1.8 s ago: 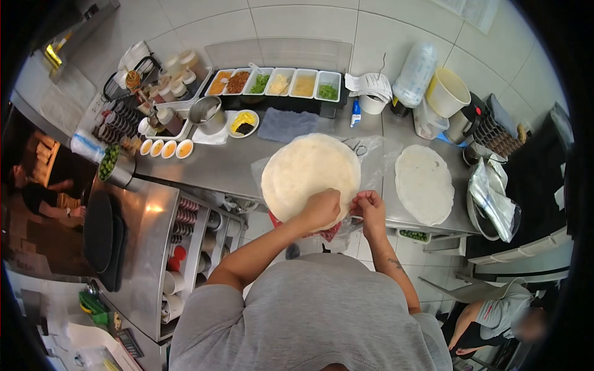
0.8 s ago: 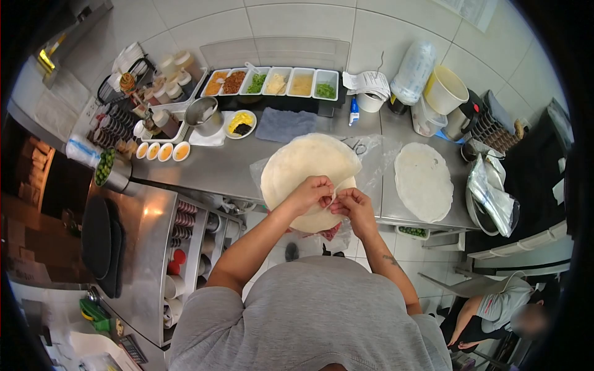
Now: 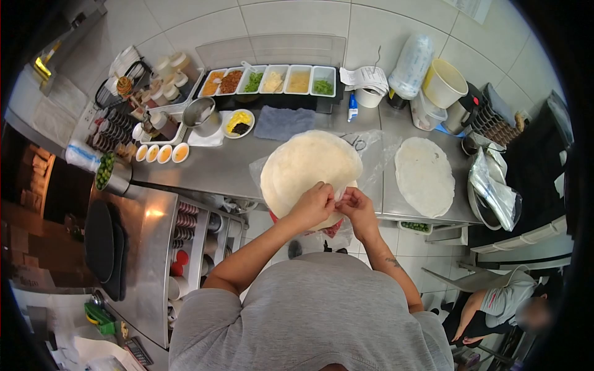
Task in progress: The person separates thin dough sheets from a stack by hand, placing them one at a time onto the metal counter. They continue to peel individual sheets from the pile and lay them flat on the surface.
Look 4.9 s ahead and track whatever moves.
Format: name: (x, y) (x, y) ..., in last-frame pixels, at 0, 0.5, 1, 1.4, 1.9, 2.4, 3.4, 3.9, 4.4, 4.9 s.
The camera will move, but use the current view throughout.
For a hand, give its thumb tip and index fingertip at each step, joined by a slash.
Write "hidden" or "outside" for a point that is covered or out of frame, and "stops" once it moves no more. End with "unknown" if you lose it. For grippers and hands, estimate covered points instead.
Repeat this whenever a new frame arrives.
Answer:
left hand: (332, 200)/(328, 197) (331, 194)/(327, 192) (329, 189)/(327, 188) (331, 184)/(327, 184) (328, 186)/(325, 186) (330, 187)/(327, 186) (323, 182)/(320, 185) (329, 187)/(321, 187) (323, 182)/(323, 180) (328, 184)/(327, 181)
right hand: (338, 206)/(339, 193) (337, 200)/(340, 181) (335, 196)/(343, 175) (335, 194)/(345, 170) (335, 196)/(342, 172) (336, 196)/(345, 174) (335, 190)/(344, 169) (339, 198)/(348, 177) (335, 197)/(345, 182) (338, 187)/(343, 176)

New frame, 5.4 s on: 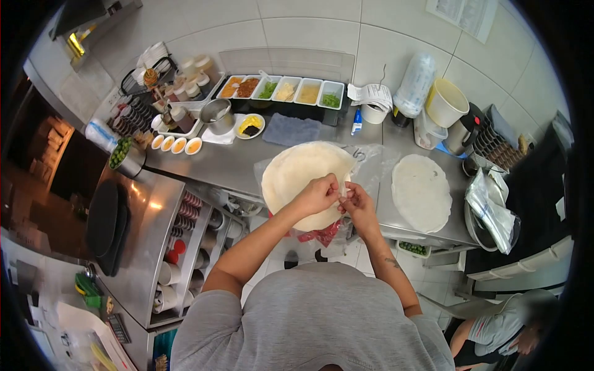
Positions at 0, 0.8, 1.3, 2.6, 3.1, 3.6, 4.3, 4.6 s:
left hand: (336, 194)/(332, 190) (333, 193)/(333, 189) (335, 190)/(333, 186) (326, 188)/(327, 186) (322, 192)/(320, 194) (323, 183)/(324, 182) (333, 180)/(330, 177) (330, 180)/(327, 181)
right hand: (341, 198)/(343, 185) (342, 204)/(343, 191) (337, 203)/(340, 189) (341, 202)/(344, 193) (343, 195)/(344, 188) (346, 199)/(345, 188) (339, 184)/(335, 185) (349, 185)/(346, 184)

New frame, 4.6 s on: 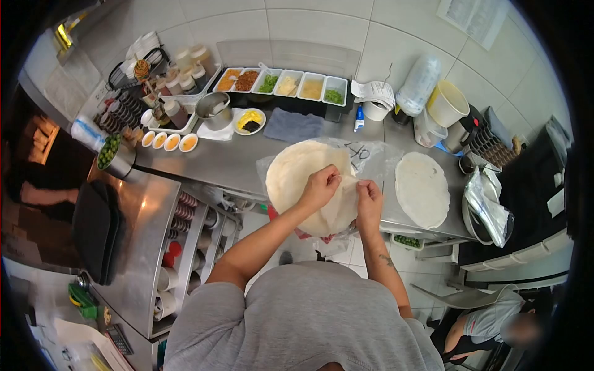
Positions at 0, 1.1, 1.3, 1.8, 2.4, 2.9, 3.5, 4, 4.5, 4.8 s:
thin round dough sheet: (316, 185) (312, 184) (312, 184) (310, 184) (311, 184) (312, 186) (317, 186) (320, 184) (308, 174) (307, 180)
left hand: (340, 179)/(337, 180) (332, 176)/(332, 175) (335, 175)/(336, 174) (337, 170)/(333, 166) (333, 172)/(332, 173) (331, 168)/(327, 166) (323, 168)/(324, 167) (311, 172)/(309, 171) (282, 139)/(282, 141) (333, 155)/(330, 153)
right hand: (359, 184)/(355, 183) (351, 181)/(350, 178) (348, 174)/(347, 169) (343, 176)/(341, 174) (343, 169)/(342, 166) (339, 168)/(337, 163) (344, 167)/(340, 161) (348, 155)/(348, 155) (343, 149)/(337, 152) (344, 188)/(342, 179)

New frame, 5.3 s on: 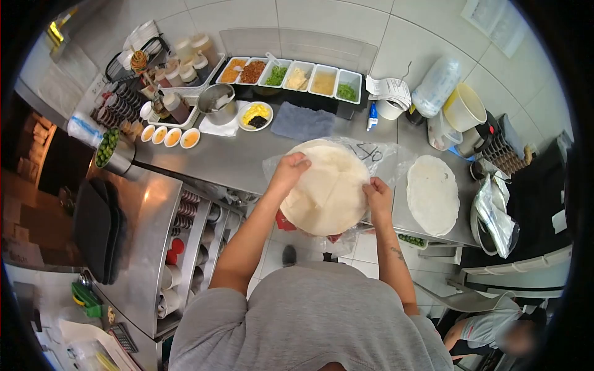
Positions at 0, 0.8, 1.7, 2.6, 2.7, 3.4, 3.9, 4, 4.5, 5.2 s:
left hand: (312, 163)/(313, 163) (357, 178)/(359, 172) (357, 177)/(364, 172) (340, 161)/(338, 155) (338, 163)/(336, 157) (324, 163)/(319, 161) (341, 157)/(331, 151) (347, 158)/(336, 151) (341, 159)/(338, 156) (340, 164)/(338, 159)
right hand: (365, 187)/(362, 183) (361, 188)/(358, 179) (360, 187)/(359, 176) (363, 186)/(358, 174) (362, 184)/(359, 172) (362, 169)/(360, 167) (351, 167)/(349, 156) (353, 166)/(349, 157) (349, 165)/(349, 154) (351, 167)/(345, 158)

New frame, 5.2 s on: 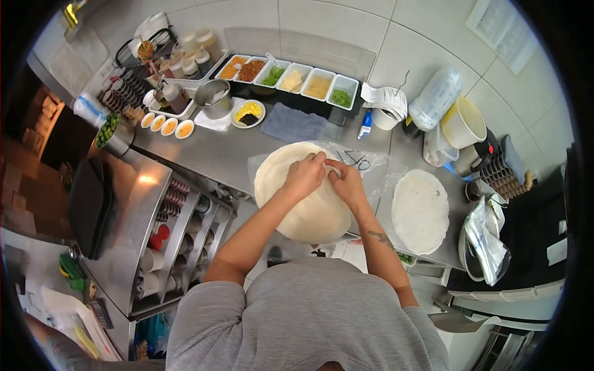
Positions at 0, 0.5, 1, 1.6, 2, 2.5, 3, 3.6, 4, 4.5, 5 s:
thin round dough sheet: (310, 198) (308, 200) (306, 192) (296, 193) (297, 194) (298, 193) (302, 191) (306, 192) (298, 186) (294, 176) (303, 189)
left hand: (322, 168)/(320, 163) (314, 168)/(308, 164) (299, 163)/(295, 162) (306, 168)/(295, 169) (295, 170)/(287, 167) (298, 162)/(292, 161) (304, 153)/(297, 147) (302, 167)/(298, 164) (273, 143)/(271, 143) (268, 122)/(264, 119) (302, 215)/(303, 206)
right hand: (332, 173)/(328, 162) (323, 171)/(318, 162) (332, 159)/(334, 162) (301, 168)/(305, 158) (310, 168)/(312, 157) (316, 162)/(316, 159) (331, 153)/(343, 143) (330, 185)/(332, 171) (330, 185)/(332, 172) (326, 186)/(330, 171) (296, 185)/(284, 177)

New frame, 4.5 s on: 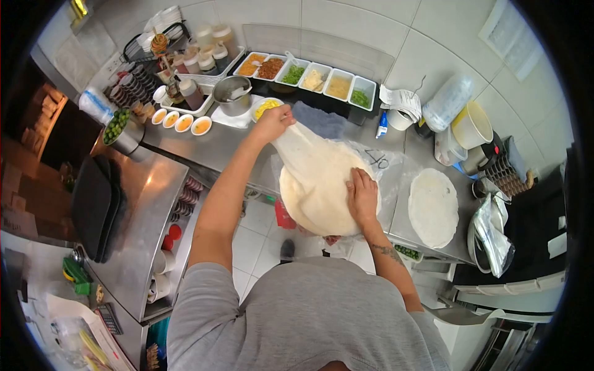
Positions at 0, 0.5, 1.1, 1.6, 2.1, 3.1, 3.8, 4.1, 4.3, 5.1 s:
thin round dough sheet: (320, 174) (331, 186) (327, 186) (322, 177) (343, 165) (433, 168) (435, 244) (466, 206) (456, 209) (441, 207)
left hand: (295, 120)/(290, 117) (331, 212)/(333, 203) (328, 221)/(333, 209) (327, 222)/(332, 209) (327, 222)/(332, 211) (413, 166)/(410, 151) (439, 225)/(436, 222) (472, 173)/(472, 167) (454, 172)/(462, 171) (412, 207)/(420, 206)
right hand: (351, 184)/(354, 169) (322, 183)/(311, 174) (309, 174)/(309, 171) (316, 128)/(319, 126) (374, 104)/(375, 107) (458, 144)/(453, 141) (454, 242)/(456, 238) (485, 200)/(491, 200) (483, 203)/(487, 203) (437, 243)/(436, 231)

